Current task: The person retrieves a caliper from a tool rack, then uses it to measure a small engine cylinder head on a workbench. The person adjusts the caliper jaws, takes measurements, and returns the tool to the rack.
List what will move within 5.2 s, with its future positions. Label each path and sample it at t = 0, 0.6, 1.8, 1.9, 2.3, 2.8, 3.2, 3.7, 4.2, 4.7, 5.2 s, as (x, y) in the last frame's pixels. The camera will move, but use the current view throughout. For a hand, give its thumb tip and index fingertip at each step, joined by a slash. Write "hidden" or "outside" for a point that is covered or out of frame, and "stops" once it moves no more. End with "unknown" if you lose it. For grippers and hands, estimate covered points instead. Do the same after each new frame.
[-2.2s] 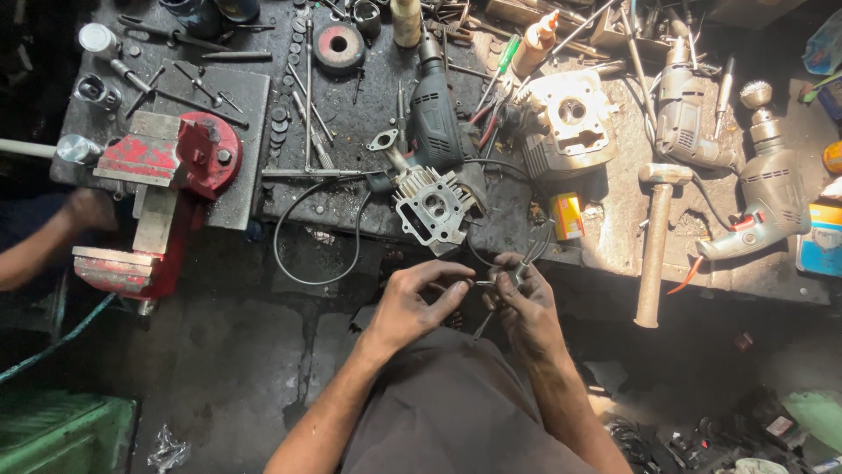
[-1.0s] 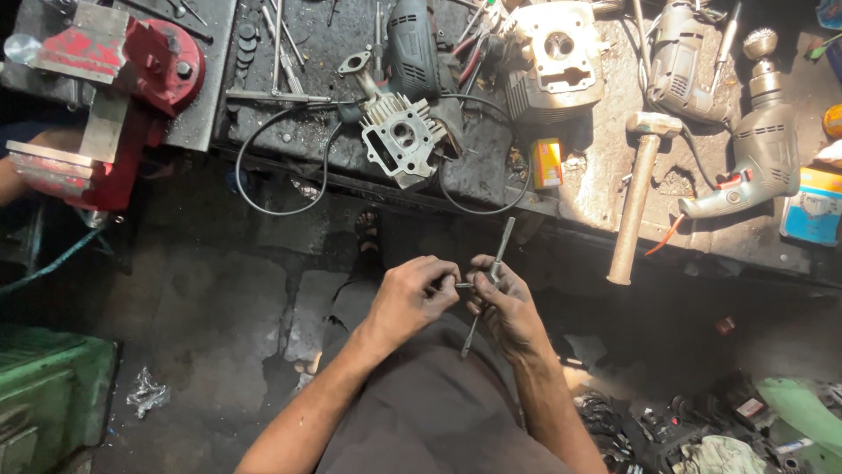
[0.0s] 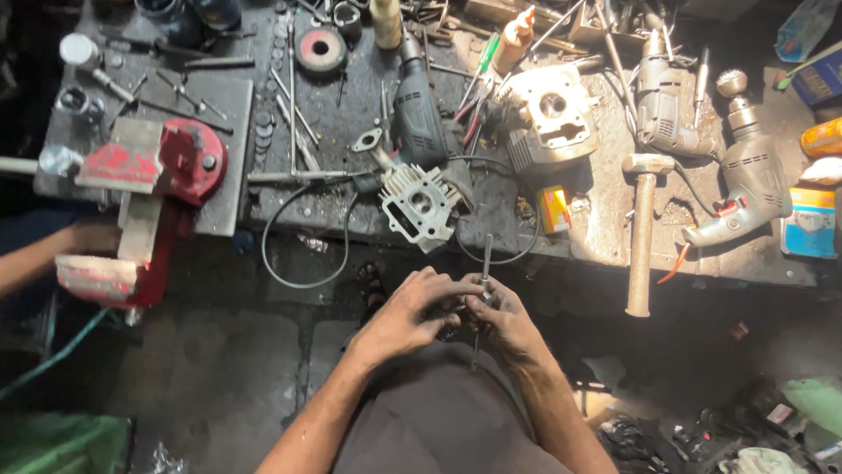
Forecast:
metal tap wrench with tap: (483, 298) (499, 266) (477, 252) (483, 250) (606, 239) (628, 264) (608, 245) (556, 227) (550, 244) (542, 245) (530, 235)
left hand: (452, 325)/(476, 289) (437, 280)/(498, 253) (415, 247)/(458, 192) (421, 253)/(471, 206) (456, 247)/(490, 193) (573, 267)/(602, 218) (549, 274)/(604, 237) (495, 273)/(543, 211) (484, 258)/(490, 197) (483, 262)/(488, 201) (471, 255)/(495, 209)
right hand: (468, 299)/(462, 288) (483, 266)/(489, 254) (453, 249)/(463, 241) (458, 250)/(465, 243) (583, 234)/(600, 226) (595, 258)/(622, 258) (574, 254)/(583, 250) (531, 238)/(535, 223) (521, 242)/(536, 237) (509, 242)/(526, 240) (503, 239)/(512, 229)

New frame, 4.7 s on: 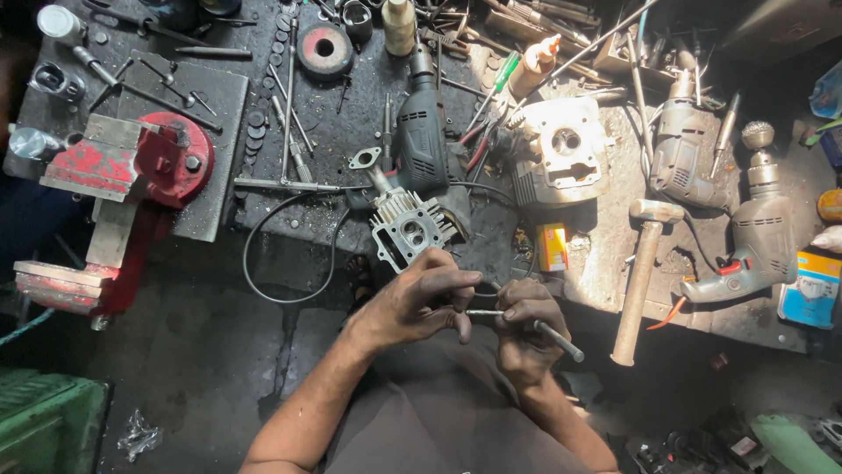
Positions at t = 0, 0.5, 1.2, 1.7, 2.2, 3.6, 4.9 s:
metal tap wrench with tap: (529, 321) (518, 304) (528, 296) (716, 302) (706, 313) (293, 216) (502, 289)
slim metal hand file: hidden hidden hidden hidden hidden (471, 27) (667, 229)
left hand: (466, 323)/(476, 272) (454, 311)/(484, 274) (460, 322)/(520, 277) (429, 297)/(480, 243) (507, 288)/(536, 234) (290, 215)/(305, 201) (505, 297)/(511, 292)
right hand: (495, 308)/(513, 313) (490, 301)/(500, 295) (510, 293)/(520, 282) (673, 284)/(708, 287) (669, 288)/(696, 294) (461, 55)/(463, 38) (699, 224)/(690, 205)

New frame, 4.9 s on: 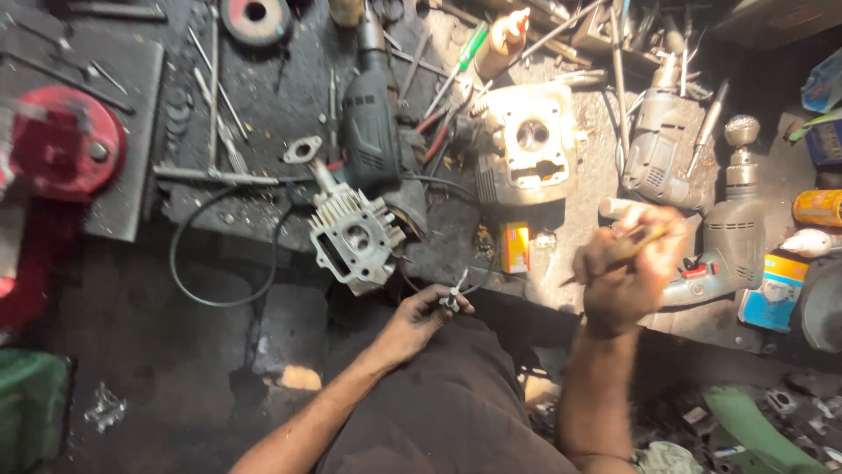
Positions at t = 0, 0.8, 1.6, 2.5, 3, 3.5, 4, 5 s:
metal tap wrench with tap: (450, 299) (440, 289) (439, 287) (435, 299) stops
slim metal hand file: (624, 252) (483, 268) (497, 283) (494, 277) (479, 275) (507, 280) (482, 279) (497, 282)
left hand: (452, 309)/(460, 302) (442, 290)/(446, 286) (441, 288)/(447, 283) (447, 308)/(455, 297) (446, 312)/(452, 300) (448, 311)/(456, 294) stops
right hand: (657, 251)/(651, 226) (504, 259)/(491, 275) (508, 272)/(499, 286) (502, 271)/(499, 290) (495, 269)/(491, 288) (504, 277)/(500, 290) (494, 273)/(493, 288) (506, 271)/(501, 289)

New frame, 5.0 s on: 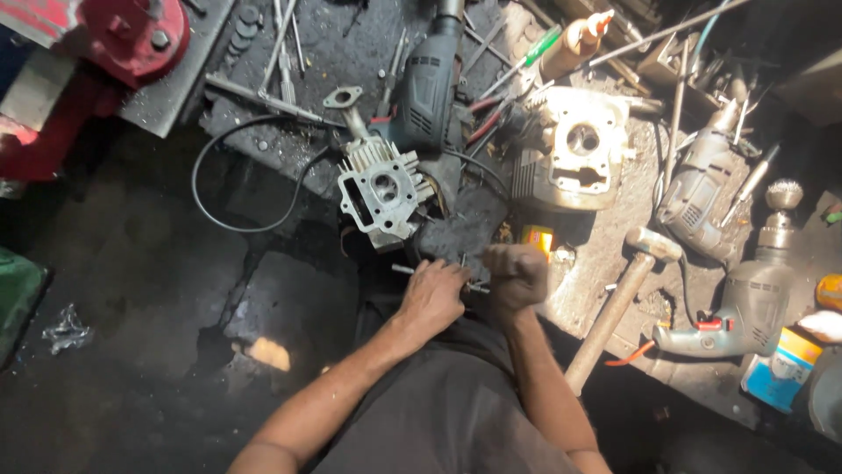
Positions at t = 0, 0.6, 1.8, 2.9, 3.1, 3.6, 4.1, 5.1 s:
slim metal hand file: (516, 269) (506, 264) (497, 258) (604, 272) (565, 265) (542, 271) (508, 264) (505, 256)
left hand: (454, 295)/(467, 276) (456, 293)/(467, 274) (455, 294)/(465, 280) (448, 265)/(461, 264) (460, 280)/(468, 275) (440, 296)/(441, 272) (445, 293)/(443, 283) (438, 297)/(440, 280)
right hand: (529, 258)/(517, 280) (522, 258)/(514, 275) (519, 249)/(512, 272) (640, 270)/(607, 290) (577, 251)/(566, 278) (559, 275)/(546, 289) (514, 264)/(510, 281) (521, 254)/(516, 273)

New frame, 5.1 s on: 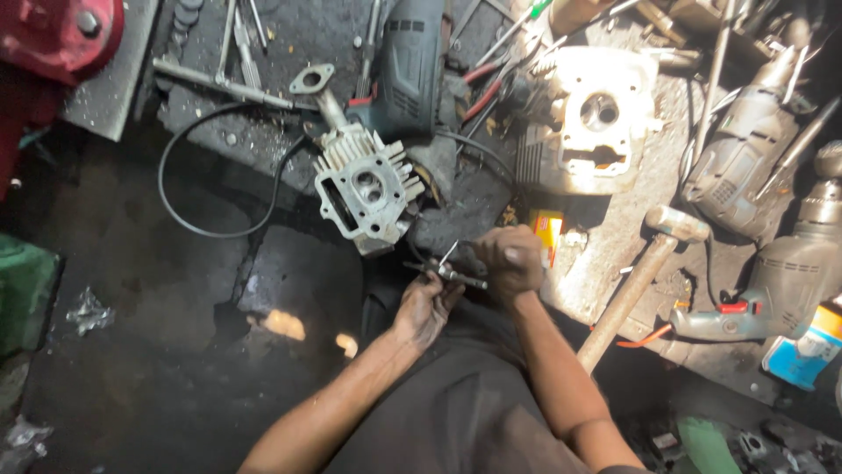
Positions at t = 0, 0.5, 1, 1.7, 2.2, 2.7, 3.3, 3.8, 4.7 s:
metal tap wrench with tap: (445, 273) (446, 267) (450, 268) (451, 265) (450, 266) (448, 263) (456, 263) stops
slim metal hand file: (507, 257) (512, 262) (544, 254) (513, 233) (482, 222) (472, 230) (482, 226) (533, 217) (518, 218)
left hand: (439, 282)/(441, 263) (443, 280)/(443, 267) (445, 281)/(446, 260) (452, 278)/(453, 262) (456, 273)/(461, 262) (453, 277)/(453, 265) stops
right hand: (524, 258)/(520, 273) (530, 262)/(528, 276) (543, 255)/(539, 267) (519, 243)/(529, 247) (482, 232)/(497, 237) (479, 244)/(493, 246) (496, 230)/(503, 239) (534, 241)/(525, 247) (525, 241)/(529, 242)

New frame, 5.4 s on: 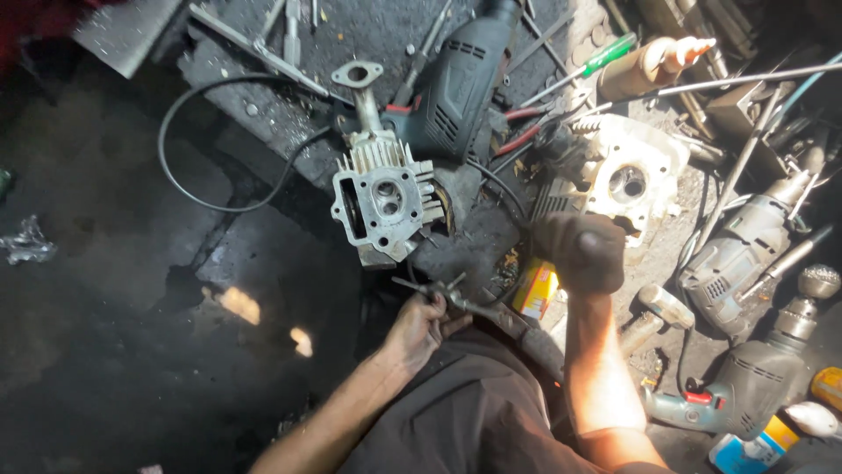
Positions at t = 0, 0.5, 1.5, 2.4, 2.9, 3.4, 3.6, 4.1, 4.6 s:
metal tap wrench with tap: (445, 294) (461, 350) (455, 335) (440, 283) (438, 289) (436, 275) (450, 265) (452, 251) (453, 258)
left hand: (445, 313)/(446, 292) (468, 357)/(468, 341) (444, 378)/(448, 343) (416, 282)/(428, 263) (420, 271)/(435, 268) (424, 270)/(440, 263) (426, 263)/(437, 255) (429, 259)/(438, 246) (433, 253)/(439, 243)
right hand: (594, 248)/(575, 270) (622, 204)/(637, 146) (443, 335)/(442, 306) (447, 274)/(446, 247) (441, 302)/(473, 263) (438, 300)/(453, 281) (459, 260)/(451, 268) (470, 202)/(453, 208) (436, 212)/(431, 210)

